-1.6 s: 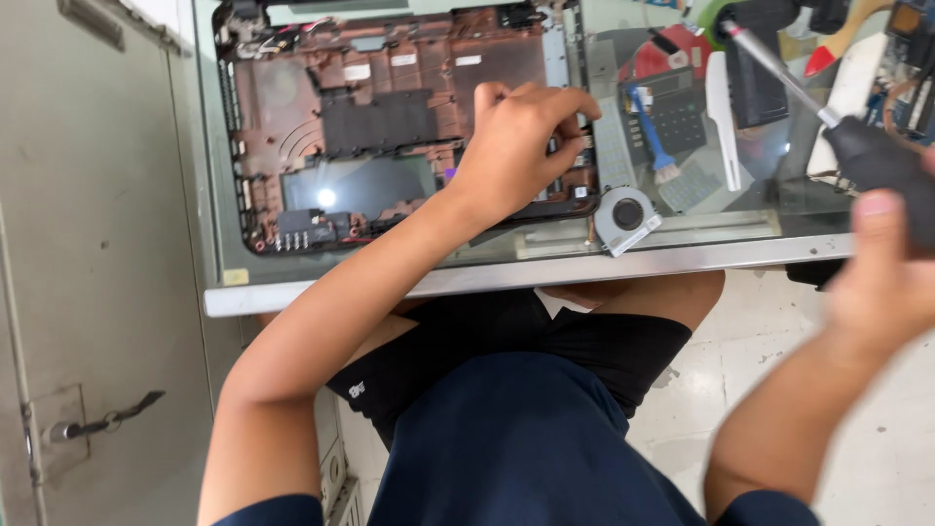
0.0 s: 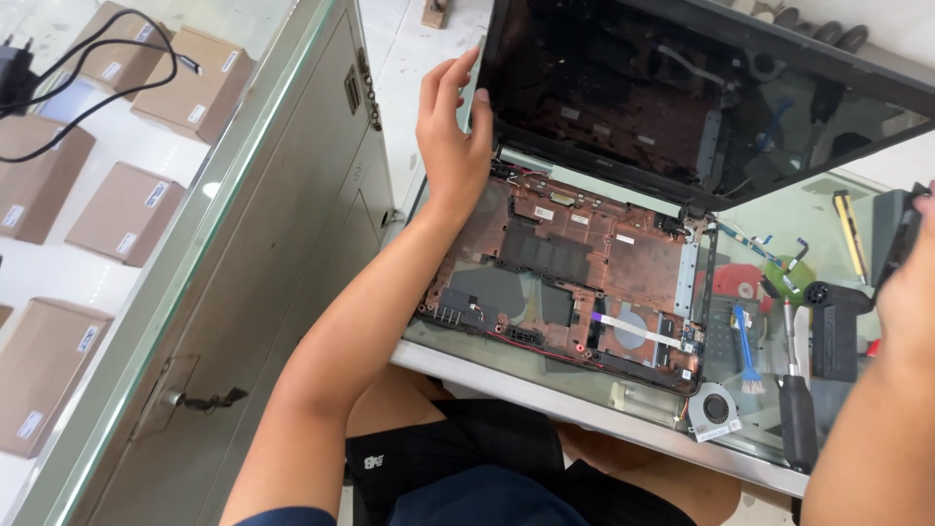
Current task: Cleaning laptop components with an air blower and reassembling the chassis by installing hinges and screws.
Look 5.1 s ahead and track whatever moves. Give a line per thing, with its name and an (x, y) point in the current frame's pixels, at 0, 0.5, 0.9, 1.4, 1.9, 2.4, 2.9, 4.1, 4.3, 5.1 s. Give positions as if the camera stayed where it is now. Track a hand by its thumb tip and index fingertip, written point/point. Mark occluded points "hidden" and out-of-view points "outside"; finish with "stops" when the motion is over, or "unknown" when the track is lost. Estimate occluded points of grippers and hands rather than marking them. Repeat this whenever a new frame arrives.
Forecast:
black laptop screen lid: (672, 91) (658, 84) (627, 106) (626, 123) (629, 113) (625, 122) (654, 93) (787, 115) (781, 113) (773, 118)
left hand: (475, 91)/(478, 57) (482, 80)/(472, 120) (486, 77)/(484, 99) (506, 71)/(508, 58) (492, 77)/(490, 105) (453, 84)/(474, 96) (477, 85)/(482, 94) (923, 130)/outside (906, 116)/outside (881, 140)/outside

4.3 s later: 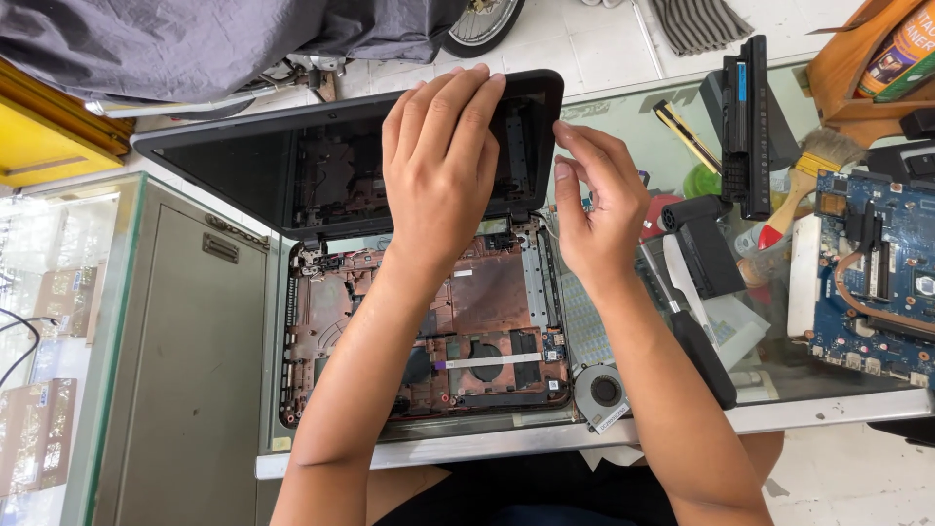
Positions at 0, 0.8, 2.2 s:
black laptop screen lid: (365, 167) (363, 173) (429, 155)
left hand: (470, 108)/(498, 79) (475, 133)/(504, 103) (254, 243)/(264, 225)
right hand: (565, 160)/(559, 129) (564, 170)/(568, 131) (565, 158)/(566, 178)

